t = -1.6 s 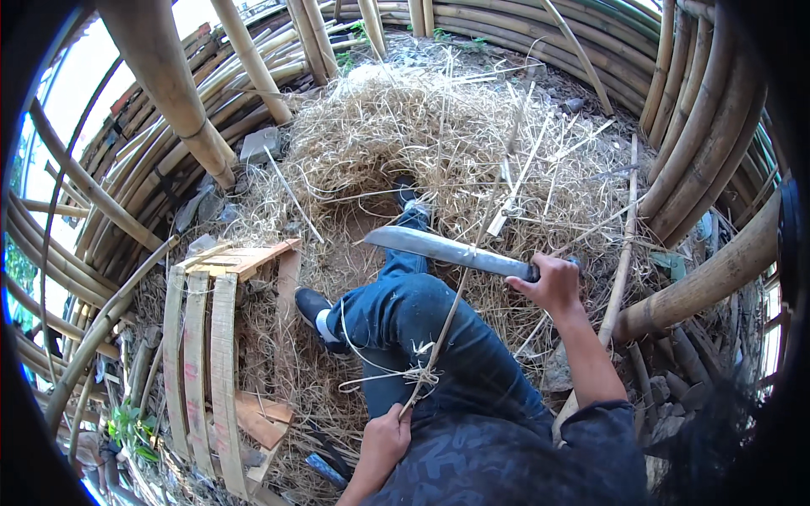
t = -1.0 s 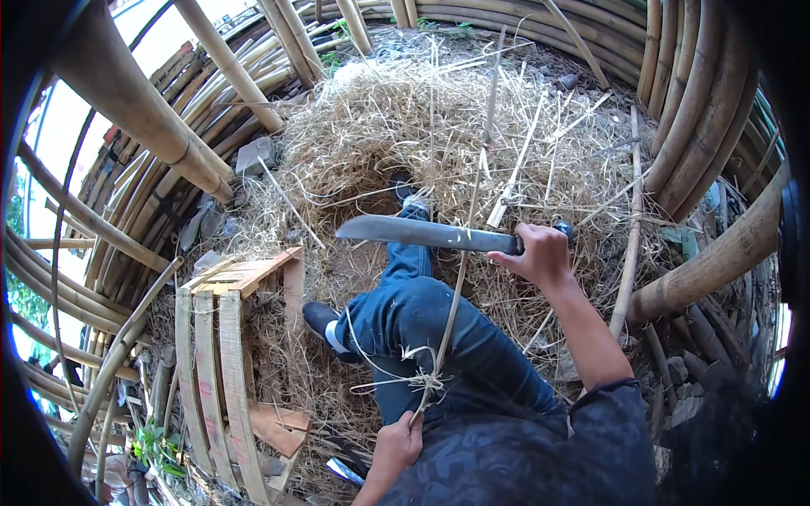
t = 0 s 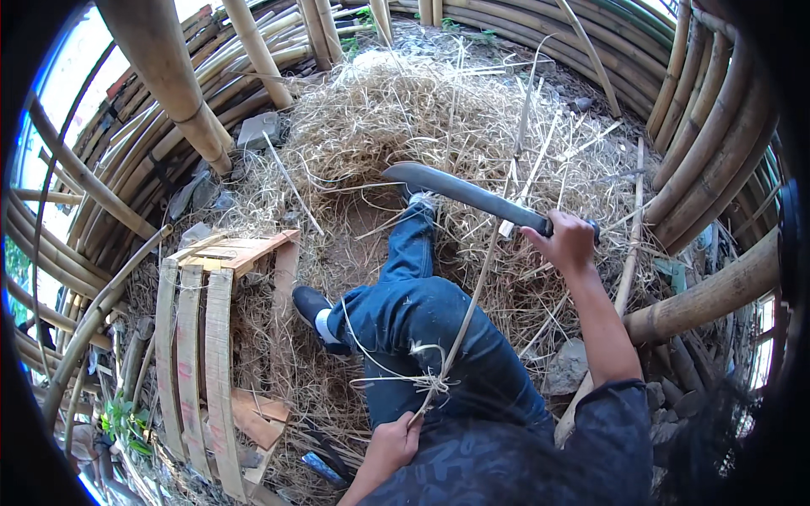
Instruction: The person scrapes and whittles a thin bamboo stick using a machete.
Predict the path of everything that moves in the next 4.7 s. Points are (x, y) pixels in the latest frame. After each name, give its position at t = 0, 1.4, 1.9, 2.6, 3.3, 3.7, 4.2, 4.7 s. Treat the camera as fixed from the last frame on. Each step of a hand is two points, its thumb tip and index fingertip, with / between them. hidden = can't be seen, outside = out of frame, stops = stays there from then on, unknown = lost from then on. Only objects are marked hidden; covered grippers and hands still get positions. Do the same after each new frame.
machete: (491, 202) (467, 234) (422, 259) (416, 292) (413, 305) (441, 273) (419, 264) (482, 189)
thin whittled bamboo stick: (492, 243) (495, 239) (484, 236) (474, 247) (478, 237) (486, 242) (489, 236) (488, 249)
left hand: (420, 421)/(414, 426) (422, 422)/(416, 426) (412, 415)/(410, 421) (404, 407)/(403, 430) (430, 428)/(420, 413) (419, 420)/(415, 415) stops
right hand: (517, 239)/(551, 233) (512, 261)/(543, 256) (468, 313)/(481, 311) (469, 331)/(486, 318) (462, 332)/(495, 319) (482, 296)/(519, 290) (472, 308)/(499, 303) (511, 241)/(531, 251)

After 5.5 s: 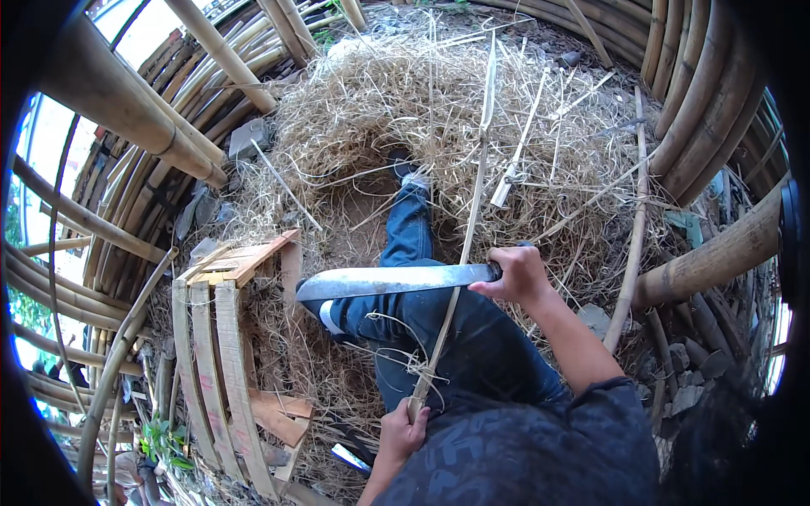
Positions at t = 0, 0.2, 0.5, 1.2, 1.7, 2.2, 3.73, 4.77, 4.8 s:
machete: (415, 277) (414, 272) (425, 251) (420, 237) (406, 273) (480, 191) (460, 181) (454, 191) (459, 167)
thin whittled bamboo stick: (473, 218) (471, 214) (470, 212) (481, 212) (481, 216) (489, 212) (489, 217) (500, 212) (501, 210)
left hand: (428, 406)/(417, 408) (429, 406)/(418, 407) (429, 405)/(419, 406) (434, 412)/(429, 422) (436, 416)/(436, 422) (436, 416)/(437, 415) stops
right hand: (466, 287)/(497, 268) (465, 281)/(496, 260) (470, 264)/(503, 245) (474, 279)/(502, 276) (461, 294)/(495, 278) (510, 247)/(529, 260) (503, 227)/(535, 227) (499, 232)/(529, 214) (504, 212)/(535, 203)

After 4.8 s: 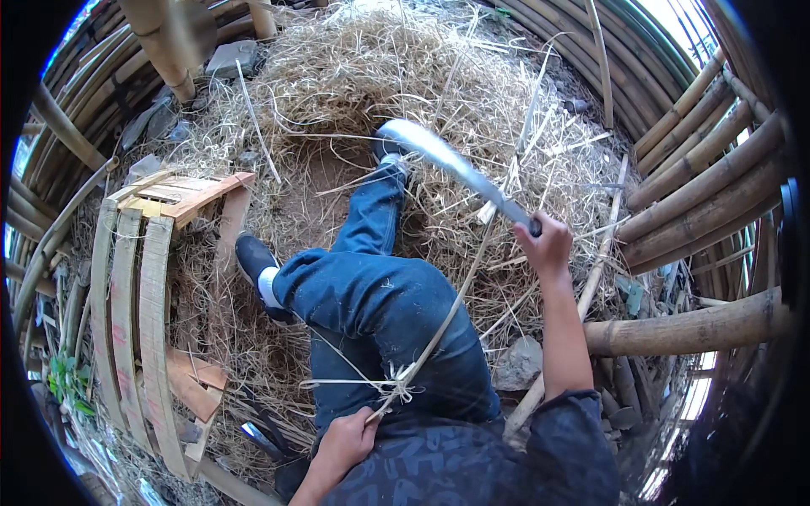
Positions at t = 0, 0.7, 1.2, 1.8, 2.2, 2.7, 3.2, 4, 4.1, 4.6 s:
machete: (466, 173) (492, 171) (507, 154) (547, 168) (477, 243) (487, 208) (403, 261) (386, 264) (389, 265) (391, 285)
thin whittled bamboo stick: (490, 230) (490, 224) (493, 214) (512, 223) (502, 217) (492, 233) (490, 241) (498, 236) stops
left hand: (378, 419)/(372, 419) (379, 424)/(374, 426) (381, 423)/(378, 424) (383, 422)/(385, 420) (381, 420)/(381, 419) (377, 420)/(374, 422) (364, 414)/(359, 414) (358, 405)/(353, 402) (359, 401)/(355, 402) (363, 396)/(356, 400)
right hand: (499, 236)/(524, 235) (523, 238)/(545, 244) (544, 212)/(564, 226) (577, 213)/(600, 214) (525, 268)/(550, 254) (522, 263)/(544, 257) (454, 323)/(480, 308) (450, 323)/(470, 309) (450, 323)/(472, 308) (455, 319)/(488, 303)

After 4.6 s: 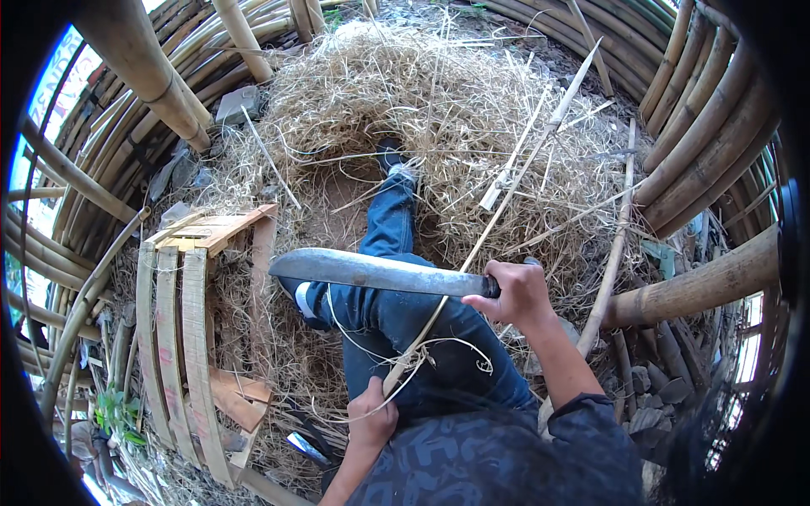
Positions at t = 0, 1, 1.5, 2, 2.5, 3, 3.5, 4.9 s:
machete: (399, 276) (532, 159) (497, 182) (508, 190) (460, 237) (511, 220) (439, 218) (384, 233)
thin whittled bamboo stick: (496, 218) (494, 235) (469, 231) (466, 228) (453, 221) (465, 236) (453, 250) (473, 214)
left hand: (389, 387)/(383, 391) (380, 391)/(372, 391) (352, 410)/(345, 411) (340, 418)/(342, 412) (355, 426)/(353, 427) (359, 426)/(356, 429) (396, 418)/(394, 416) (405, 391)/(401, 406)
right hand: (462, 299)/(495, 281) (559, 214)/(577, 230) (520, 247)/(531, 258) (503, 255)/(503, 271) (516, 265)/(526, 258) (498, 266)/(502, 269) (494, 282)/(499, 278) (458, 300)/(463, 291)

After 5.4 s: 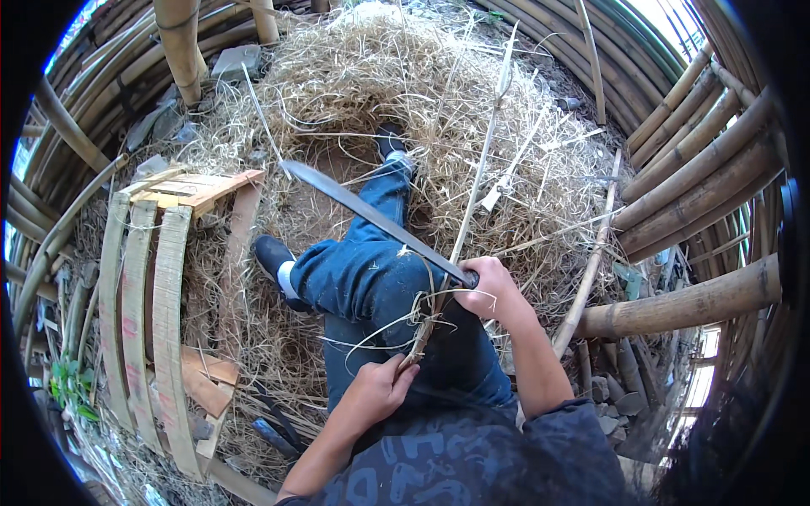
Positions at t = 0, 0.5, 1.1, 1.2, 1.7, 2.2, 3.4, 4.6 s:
machete: (383, 224) (364, 238) (362, 233) (363, 233) (438, 173) (371, 239) (377, 248) (380, 268)
thin whittled bamboo stick: (475, 196) (461, 198) (451, 210) (452, 211) (459, 211) (476, 233) (476, 221) (486, 228)
left hand: (415, 370)/(411, 364) (409, 373)/(403, 371) (407, 377)/(401, 377) (407, 376)/(401, 377) (395, 397)/(390, 400) (381, 393)/(368, 392) (383, 387)/(372, 387) (391, 382)/(382, 376)
right hand: (458, 290)/(460, 277) (454, 291)/(456, 269) (450, 279)/(451, 261) (449, 279)/(451, 261) (468, 255)/(471, 250) (455, 302)/(458, 290) (456, 286)/(463, 276) (466, 308)/(468, 294)

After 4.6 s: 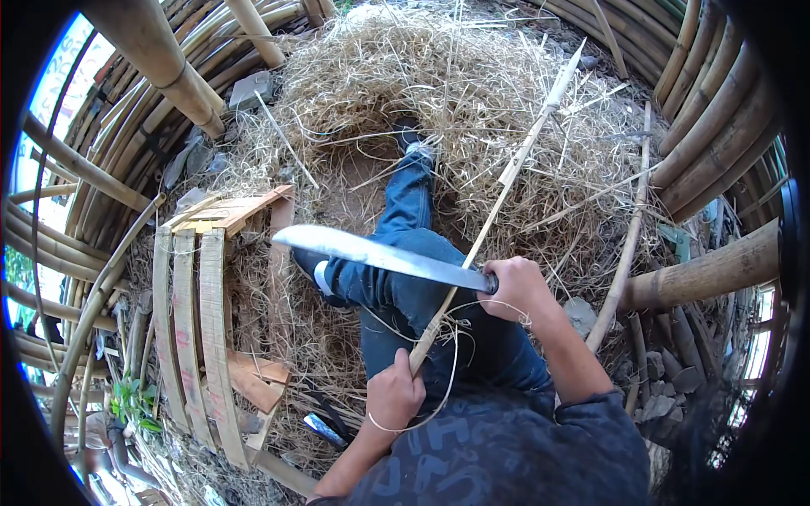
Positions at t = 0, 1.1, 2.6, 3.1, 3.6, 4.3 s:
machete: (395, 259) (387, 252) (439, 207) (394, 259) (396, 260) (415, 209)
thin whittled bamboo stick: (497, 205) (483, 206) (477, 189) (474, 179) (473, 179) (462, 184)
left hand: (416, 369)/(407, 364) (416, 371)/(407, 369) (403, 375)/(403, 368) (417, 368)/(412, 368) (416, 369)/(411, 373) (413, 381)/(407, 381)
right hand: (483, 290)/(487, 276) (479, 281)/(483, 260) (487, 287)/(490, 284) (474, 278)/(480, 268) (476, 264)/(483, 254) (484, 263)/(491, 258)

